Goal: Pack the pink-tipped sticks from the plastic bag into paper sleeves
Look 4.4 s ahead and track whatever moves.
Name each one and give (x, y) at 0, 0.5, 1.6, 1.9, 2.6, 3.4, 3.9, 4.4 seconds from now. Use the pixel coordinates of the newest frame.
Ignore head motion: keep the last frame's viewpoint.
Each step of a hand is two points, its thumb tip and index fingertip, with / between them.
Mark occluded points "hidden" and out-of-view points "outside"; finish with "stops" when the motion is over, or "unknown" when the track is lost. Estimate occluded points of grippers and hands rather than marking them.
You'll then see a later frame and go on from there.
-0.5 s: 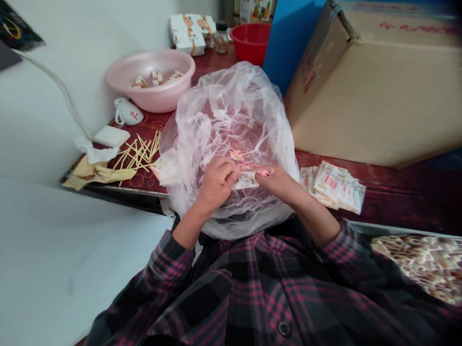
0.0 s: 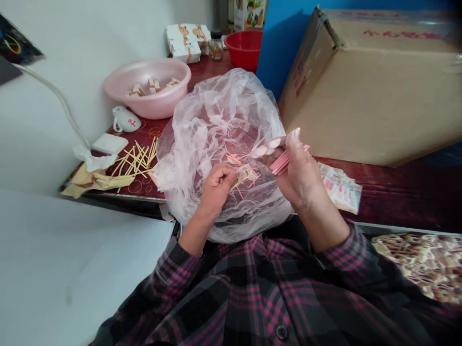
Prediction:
printed paper sleeve: (245, 175) (250, 180) (249, 178) (245, 171) (302, 177) (330, 181) stops
bunch of pink-tipped sticks: (287, 159) hidden (253, 174) hidden hidden hidden hidden hidden
left hand: (236, 172)/(235, 179) (242, 173)/(244, 182) (241, 170)/(240, 182) (237, 165)/(236, 173) (250, 172)/(241, 152) (232, 175)/(240, 174) (228, 169)/(232, 171) unknown

